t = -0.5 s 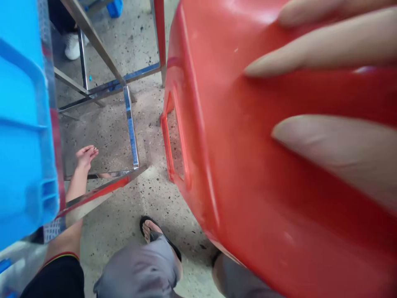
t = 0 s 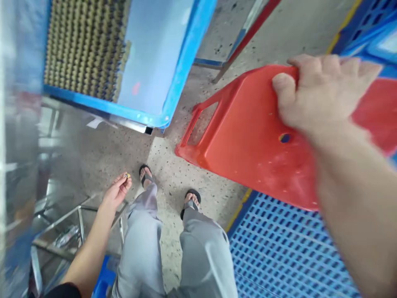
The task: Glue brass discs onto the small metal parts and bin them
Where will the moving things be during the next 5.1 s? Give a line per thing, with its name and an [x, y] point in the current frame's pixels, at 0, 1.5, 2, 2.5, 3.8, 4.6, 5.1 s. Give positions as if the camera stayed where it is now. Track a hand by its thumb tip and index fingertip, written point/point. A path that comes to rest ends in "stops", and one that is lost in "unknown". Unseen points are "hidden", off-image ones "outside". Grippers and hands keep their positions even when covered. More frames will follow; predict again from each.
red plastic stool: [273, 139] [130, 194] hidden hidden [80, 136] stops
brass disc: [128, 176] outside outside outside hidden hidden hidden
left hand: [124, 172]/[126, 173] outside outside outside [14, 181]/[57, 175] [38, 192]/[66, 185] [35, 229]/[59, 221]
right hand: [323, 85]/[316, 121] [117, 181]/[128, 167] unknown

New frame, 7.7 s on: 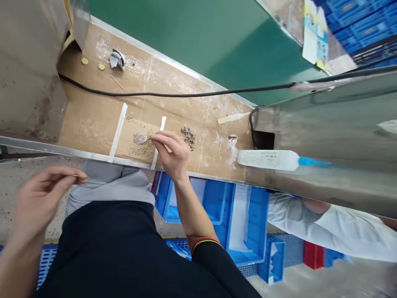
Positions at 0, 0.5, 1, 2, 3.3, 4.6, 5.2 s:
brass disc: hidden [114, 153] [113, 153] [114, 153] [132, 162] [134, 163] [136, 163]
small metal part: [150, 138] [146, 137] [146, 137] [147, 133] [154, 156] [137, 163] [137, 163]
left hand: [86, 172]/[85, 172] [115, 153]/[115, 149] [115, 153]/[116, 149] [115, 153]/[116, 149] [134, 160]/[135, 160] [135, 166]/[140, 157] [134, 165]/[141, 156]
right hand: [155, 140]/[149, 139] [153, 140]/[145, 138] [153, 141]/[145, 138] [154, 134]/[147, 134] [158, 157]/[157, 154] [143, 165]/[139, 161] [143, 169]/[137, 163]

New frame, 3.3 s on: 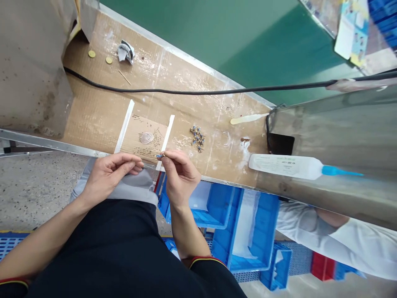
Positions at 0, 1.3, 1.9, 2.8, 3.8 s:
brass disc: [136, 162] [138, 163] [140, 164] [151, 176] hidden
small metal part: [159, 156] [142, 164] [142, 165] [151, 178] hidden
left hand: [139, 160]/[140, 160] [140, 167]/[145, 157] [139, 166]/[146, 157] [145, 173]/[152, 167] [156, 190]/[154, 176]
right hand: [164, 158]/[163, 155] [148, 166]/[144, 163] [147, 170]/[142, 166] [153, 171]/[154, 172] [204, 176]/[206, 177]

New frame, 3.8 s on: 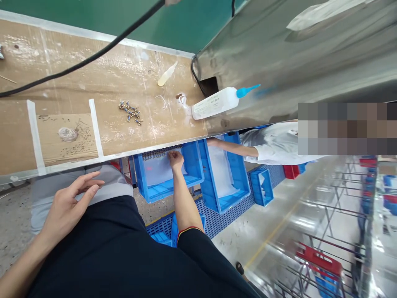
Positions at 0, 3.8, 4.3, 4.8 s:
right hand: [169, 149]/[172, 149] [69, 140]/[62, 141] [65, 136]/[63, 138] [69, 138]/[57, 140]

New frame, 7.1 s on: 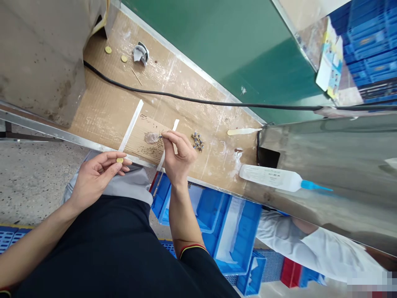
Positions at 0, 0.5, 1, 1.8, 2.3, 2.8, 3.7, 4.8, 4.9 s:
brass disc: [120, 160] [120, 159] [133, 160] [124, 160] [131, 162] [132, 164] [131, 169] [143, 177] [144, 178]
small metal part: [160, 137] [160, 136] [140, 162] [159, 157] [149, 163] [136, 167] [133, 170] [144, 179] [145, 180]
left hand: [126, 161]/[126, 156] [126, 159]/[126, 155] [138, 163]/[137, 155] [129, 162]/[130, 157] [134, 164]/[136, 154] [134, 169]/[142, 158] [130, 173]/[140, 161] [138, 177]/[150, 161] [141, 175]/[149, 160]
right hand: [167, 137]/[160, 135] [169, 136]/[161, 135] [148, 166]/[144, 163] [161, 157]/[163, 153] [154, 162]/[154, 160] [144, 168]/[139, 166] [143, 174]/[134, 173] [144, 173]/[143, 175] [148, 173]/[145, 174]

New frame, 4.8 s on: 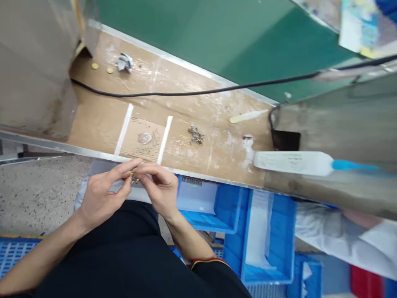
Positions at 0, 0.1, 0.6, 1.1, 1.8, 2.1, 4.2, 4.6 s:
brass disc: [134, 177] [136, 179] [176, 184] hidden hidden hidden hidden hidden
small metal part: [135, 180] [137, 181] [175, 185] hidden hidden hidden hidden hidden
left hand: [130, 178]/[138, 162] [133, 176]/[139, 160] [160, 189]/[157, 166] [146, 183]/[143, 166] [135, 177]/[131, 162] [109, 166]/[105, 152] [95, 176]/[97, 174] [116, 171]/[115, 163]
right hand: [135, 173]/[133, 175] [138, 173]/[136, 175] [180, 187]/[178, 183] [210, 178]/[212, 179] [237, 181]/[225, 178] [200, 139]/[193, 141] unknown

